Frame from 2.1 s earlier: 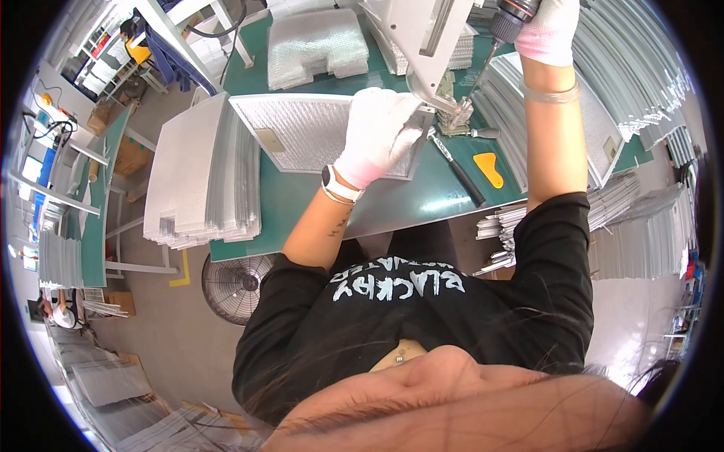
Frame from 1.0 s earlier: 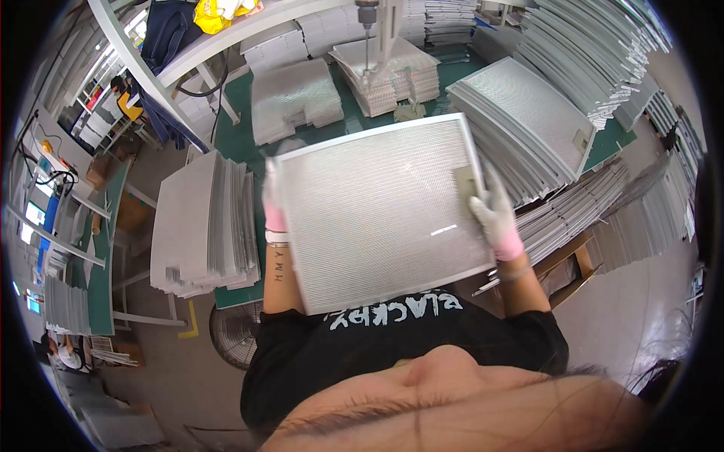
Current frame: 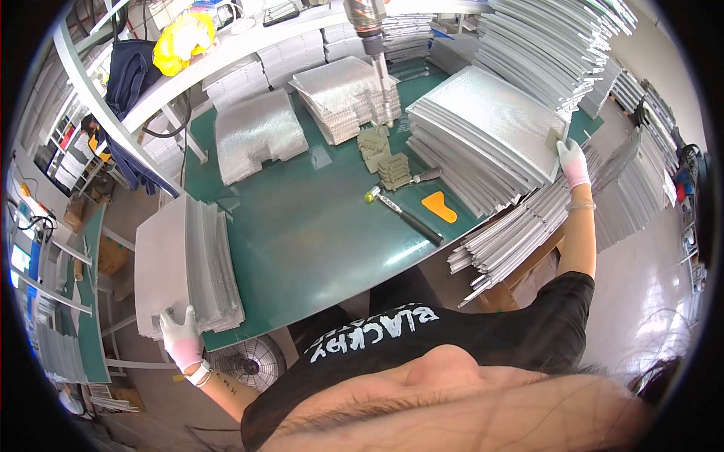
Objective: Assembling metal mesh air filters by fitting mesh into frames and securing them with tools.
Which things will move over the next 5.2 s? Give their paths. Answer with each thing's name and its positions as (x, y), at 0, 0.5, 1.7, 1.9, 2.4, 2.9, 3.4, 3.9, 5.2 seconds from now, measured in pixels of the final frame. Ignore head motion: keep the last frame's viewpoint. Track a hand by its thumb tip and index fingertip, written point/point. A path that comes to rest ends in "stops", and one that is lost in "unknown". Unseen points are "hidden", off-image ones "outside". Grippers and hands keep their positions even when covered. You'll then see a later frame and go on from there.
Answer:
hammer with yellow tip and black handle: (403, 215) (403, 215) (600, 192) (574, 198) (607, 166) (588, 128) (570, 177) (411, 210) (399, 209)
fine notched mesh sheet: (162, 262) (136, 257) (294, 229) (294, 229) (294, 229) (294, 229) (294, 229) (294, 239) (306, 234)
left hand: (188, 309)/(166, 308) (114, 319)/(106, 315) (518, 157)/(524, 143) (524, 160)/(528, 147) (524, 160)/(527, 146) (523, 159)/(526, 147) (470, 169)/(479, 151) (315, 271)/(290, 250) (235, 232)/(241, 222)
right hand: (562, 139)/(565, 136) (503, 202)/(503, 187) (602, 234)/(606, 202) (588, 227)/(586, 197) (610, 191)/(613, 165) (589, 148)/(589, 129) (559, 208)/(564, 184) (414, 224)/(408, 207) (292, 121)/(292, 103)

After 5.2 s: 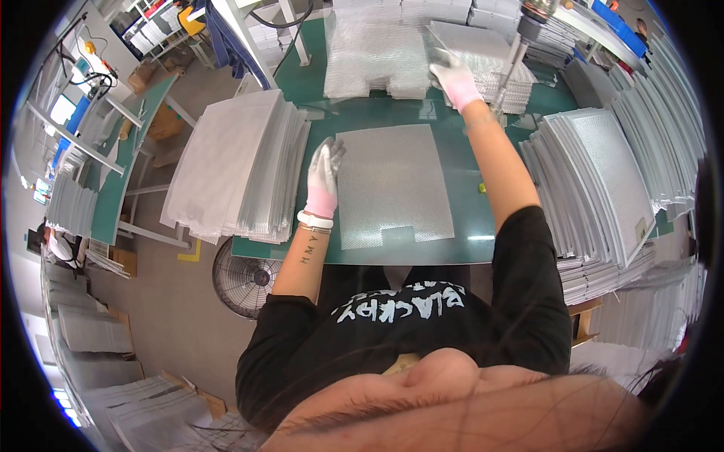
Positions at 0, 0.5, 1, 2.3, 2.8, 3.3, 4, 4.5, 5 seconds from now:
notched expanded metal mesh sheet: (379, 47) (386, 48) (397, 174) (399, 184) (399, 184) (399, 184) hidden hidden hidden
notched expanded metal mesh sheet: (481, 47) (481, 47) (481, 47) (481, 47) (484, 50) (391, 142) (393, 180) (393, 183) (397, 206)
left hand: (325, 148)/(333, 139) (318, 187)/(333, 177) (360, 223)/(339, 201) (359, 224)/(355, 194) (361, 219)/(352, 190) (350, 205)/(331, 183) (368, 213)/(348, 185) (369, 212)/(347, 183) (369, 243)/(364, 214)
right hand: (431, 67)/(436, 49) (462, 61)/(467, 39) (447, 219)/(453, 191) (465, 111)/(478, 99) (493, 68)/(519, 55) (458, 210)/(482, 172) (440, 214)/(456, 184) (440, 211)/(448, 192) (519, 165)/(517, 160)

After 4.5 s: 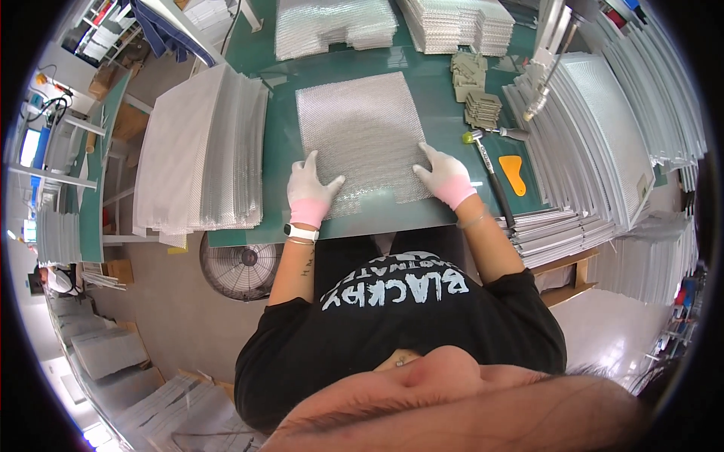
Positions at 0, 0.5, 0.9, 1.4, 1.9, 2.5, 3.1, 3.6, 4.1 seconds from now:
notched expanded metal mesh sheet: (362, 141) (369, 166) (369, 170) (369, 170) (369, 170) (379, 191) (385, 178) (385, 147) (385, 147)
gray-green plastic latch: hidden hidden (384, 260) (381, 245) (382, 237) (418, 251) (406, 232) (382, 189) (382, 189)
left hand: (340, 178)/(312, 151) (345, 213)/(333, 183) (353, 236)/(366, 236) (372, 242)/(379, 245) (372, 245)/(387, 240) (418, 234)/(427, 205) (397, 208)/(410, 186) (423, 272)/(432, 263) (198, 264)/(251, 246)
right hand: (418, 165)/(424, 143) (500, 107)/(498, 102) (399, 253)/(392, 246) (394, 238)/(388, 240) (407, 230)/(401, 231) (430, 235)/(420, 235) (400, 245)/(398, 240) (500, 257)/(497, 251) (552, 248)/(538, 236)

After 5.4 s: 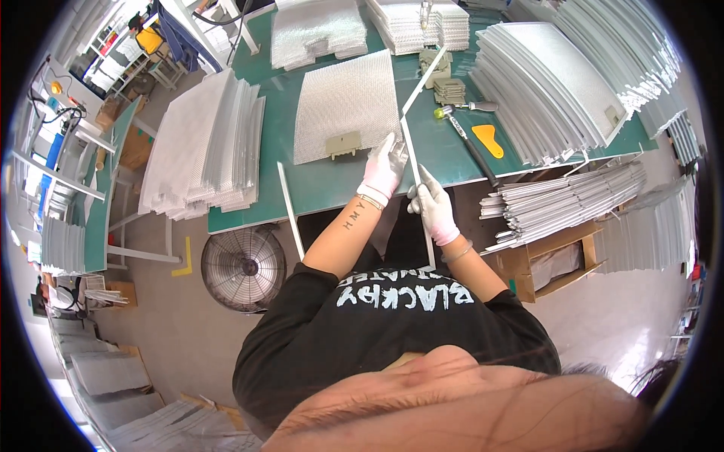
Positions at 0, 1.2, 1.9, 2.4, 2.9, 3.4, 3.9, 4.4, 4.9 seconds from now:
notched expanded metal mesh sheet: (346, 107) (342, 126) (323, 97) outside (337, 65) (334, 81) (329, 90) (309, 96) (337, 134)
gray-green plastic latch: (343, 144) (354, 159) (339, 165) (321, 56) (347, 130) (338, 126) (321, 110) (323, 106) (328, 111)
aluminum frame strip: (414, 164) (433, 191) (434, 202) (426, 116) (437, 83) (424, 120) (423, 111) (418, 126) (427, 132)
left hand: (397, 144)/(397, 138) (277, 160)/(292, 158) (272, 183)/(265, 166) (257, 86)/(246, 71) (301, 148)/(287, 120) (283, 128)/(279, 112) (265, 117)/(256, 112) (269, 248)/(299, 240) (327, 206)/(337, 184)
right hand: (419, 187)/(418, 167) (402, 137)/(399, 133) (418, 145)/(412, 127) (419, 50)/(421, 52) (418, 111)/(419, 86) (425, 85)/(422, 72) (439, 63)/(432, 55) (490, 179)/(478, 168) (474, 149)/(471, 140)

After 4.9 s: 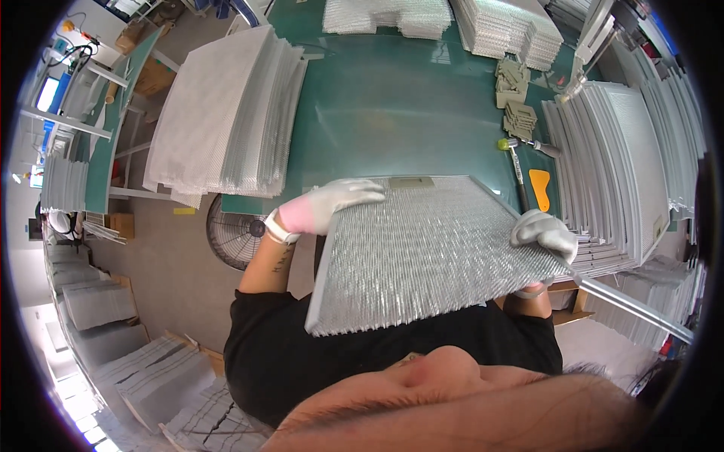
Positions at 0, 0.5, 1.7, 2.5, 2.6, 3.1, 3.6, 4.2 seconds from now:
notched expanded metal mesh sheet: (424, 251) (430, 253) (422, 121) (423, 135) (412, 140) (412, 126) (411, 120) (407, 120)
gray-green plastic latch: (411, 182) (416, 185) (420, 181) (415, 194) (410, 194) (403, 195) (397, 190) (405, 187)
aluminum frame strip: (498, 201) (503, 204) (507, 158) (510, 173) (506, 172) (506, 173) (504, 169) (497, 168)
left hand: (363, 230)/(378, 207) (367, 214)/(390, 191) (318, 96)/(308, 105) (334, 113)/(328, 99) (336, 113)/(325, 99) (337, 90)/(277, 64) (313, 83)/(283, 56) (313, 84)/(293, 65)
right hand: (539, 258)/(539, 239) (539, 262)/(541, 247) (530, 105)/(600, 69) (534, 133)/(500, 84) (523, 135)/(484, 98) (485, 116)/(429, 83) (480, 106)/(422, 74) (503, 105)/(472, 65)

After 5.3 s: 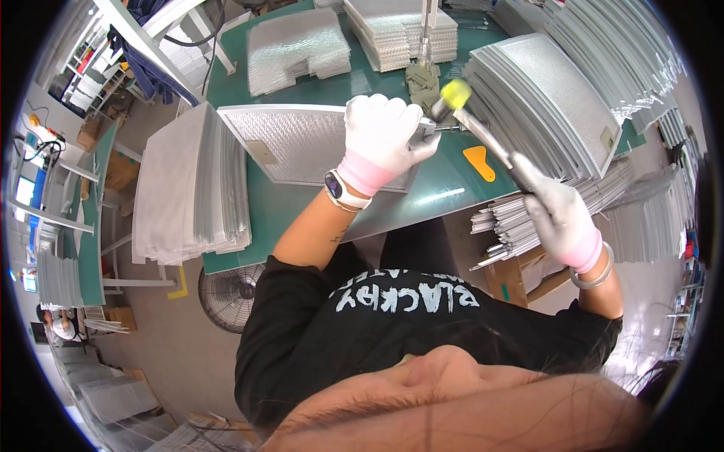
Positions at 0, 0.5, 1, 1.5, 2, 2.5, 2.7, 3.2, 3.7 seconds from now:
hammer with yellow tip and black handle: (496, 147) (453, 174) (447, 161) (447, 161) (447, 161) (447, 161) (447, 161) (439, 159) (648, 211)
notched expanded metal mesh sheet: (322, 145) (320, 136) (309, 128) (356, 164) (560, 83) (563, 90) stops
gray-green plastic latch: (261, 151) (267, 136) (269, 129) (446, 133) (626, 131) (611, 136) stops
aluminum frame strip: (311, 108) (309, 109) (303, 102) (341, 75) (585, 40) (590, 76) stops
left hand: (430, 137)/(413, 128) (437, 141)/(417, 140) (423, 151)/(407, 149) (221, 107)/(238, 102) (215, 185)/(206, 168) (189, 234)/(169, 231) (183, 234)/(162, 234) (185, 225)/(152, 226) (568, 158)/(584, 147)
right hand: (533, 199)/(519, 156) (467, 184)/(458, 160) outside (460, 157)/(460, 125) (623, 149)/(626, 136) (611, 144)/(617, 142) (615, 158)/(620, 155) (450, 176)/(452, 162) (628, 250)/(641, 224)

